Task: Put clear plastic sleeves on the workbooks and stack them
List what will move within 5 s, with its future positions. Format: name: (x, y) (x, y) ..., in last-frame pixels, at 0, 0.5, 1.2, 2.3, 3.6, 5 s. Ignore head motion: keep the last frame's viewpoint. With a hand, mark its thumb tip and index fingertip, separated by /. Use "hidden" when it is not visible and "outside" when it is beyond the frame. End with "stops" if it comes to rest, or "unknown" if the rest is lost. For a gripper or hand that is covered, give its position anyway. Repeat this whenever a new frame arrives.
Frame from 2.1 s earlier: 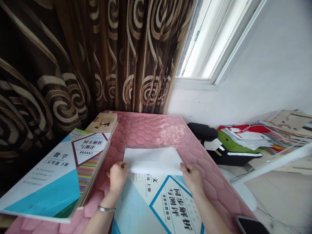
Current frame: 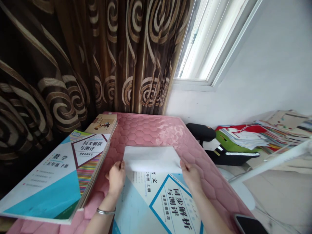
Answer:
left hand: (122, 162)/(125, 168) (123, 161)/(125, 168) (124, 162)/(125, 168) (123, 160)/(124, 168) (123, 161)/(122, 165) (151, 233)/(159, 221)
right hand: (180, 161)/(180, 169) (182, 162)/(180, 168) (181, 164)/(181, 173) (181, 162)/(180, 169) (180, 164)/(180, 173) (176, 159)/(174, 161)

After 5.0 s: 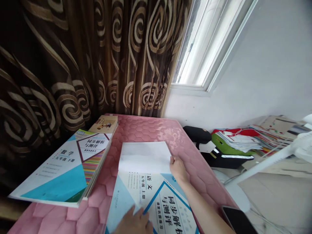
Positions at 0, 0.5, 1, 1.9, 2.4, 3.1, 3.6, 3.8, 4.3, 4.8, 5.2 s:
tan and white Chinese workbook: (149, 185) (150, 184) (149, 183) (148, 178) (149, 180) (148, 179) (149, 179) (150, 179) (150, 179) (148, 179) (147, 177)
left hand: (148, 221)/(155, 211) (140, 173)/(138, 160) (135, 170)/(132, 159) (144, 152)/(143, 144) (135, 147)/(131, 141) (143, 150)/(143, 143) (133, 147)/(130, 140) (133, 148)/(132, 140) (146, 151)/(145, 143) (130, 153)/(127, 147) (129, 162)/(129, 155)
right hand: (172, 157)/(171, 160) (171, 157)/(173, 156) (153, 162)/(155, 155) (140, 147)/(142, 143) (158, 146)/(164, 143) (146, 146)/(145, 140) (159, 147)/(163, 143) (161, 147)/(165, 143) (145, 147)/(146, 142) (160, 148)/(163, 144) (133, 151)/(138, 149)

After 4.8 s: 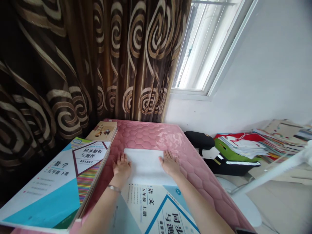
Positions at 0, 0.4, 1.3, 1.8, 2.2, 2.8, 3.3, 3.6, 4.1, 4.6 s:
left hand: (129, 163)/(126, 155) (128, 174)/(128, 165) (128, 174)/(127, 167) (128, 173)/(128, 165) (128, 173)/(128, 167) (128, 173)/(128, 165) (130, 174)/(130, 165) (168, 181)/(164, 169) (182, 181)/(174, 167) unknown
right hand: (161, 157)/(165, 152) (133, 160)/(138, 158) (122, 159)/(127, 158) (124, 148)/(130, 149) (123, 162)/(127, 159) (127, 156)/(130, 148) (163, 169)/(164, 161) (167, 166)/(164, 162) (170, 161)/(175, 160) (169, 153)/(175, 153)

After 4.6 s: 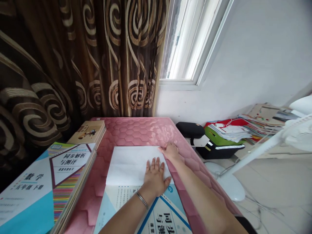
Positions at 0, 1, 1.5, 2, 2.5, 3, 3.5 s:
right hand: (160, 148)/(165, 147) (162, 159)/(167, 155) (160, 148)/(166, 148) (127, 154)/(129, 147) (155, 152)/(159, 148) (178, 226)/(179, 208) (187, 222)/(181, 213)

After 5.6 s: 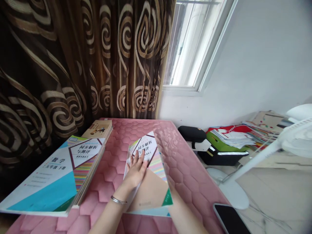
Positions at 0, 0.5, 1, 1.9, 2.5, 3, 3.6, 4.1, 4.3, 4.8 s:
clear plastic sleeve: (146, 175) (149, 180) (148, 180) (146, 182) stops
left hand: (146, 160)/(143, 152) (148, 168)/(144, 159) (127, 161)/(128, 160) (154, 161)/(150, 152) (138, 161)/(136, 153) (126, 196)/(128, 179) (138, 199)/(138, 181) (132, 198)/(133, 179) stops

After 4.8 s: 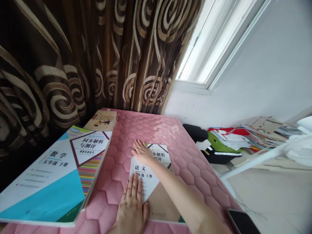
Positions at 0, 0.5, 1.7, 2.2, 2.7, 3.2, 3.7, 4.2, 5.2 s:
tan and white Chinese workbook: (154, 181) (154, 181) (156, 180) (162, 130) (158, 178) (157, 181) stops
clear plastic sleeve: (154, 181) (154, 181) (156, 180) (162, 130) (159, 178) (158, 180) (156, 179) (148, 135) (152, 141)
left hand: (142, 199)/(142, 179) (143, 198)/(141, 179) (139, 172)/(135, 159) (123, 166)/(121, 156) (123, 162)/(123, 154) (126, 164)/(124, 155) (123, 160)/(123, 155) (128, 165)/(124, 155) (129, 165)/(123, 155)
right hand: (132, 151)/(133, 143) (166, 187)/(166, 173) (169, 173)/(166, 174) (177, 150)/(170, 147) (170, 197)/(162, 191) (165, 209)/(161, 198) (172, 201)/(168, 203) (163, 120)/(159, 121) (165, 218)/(156, 197)

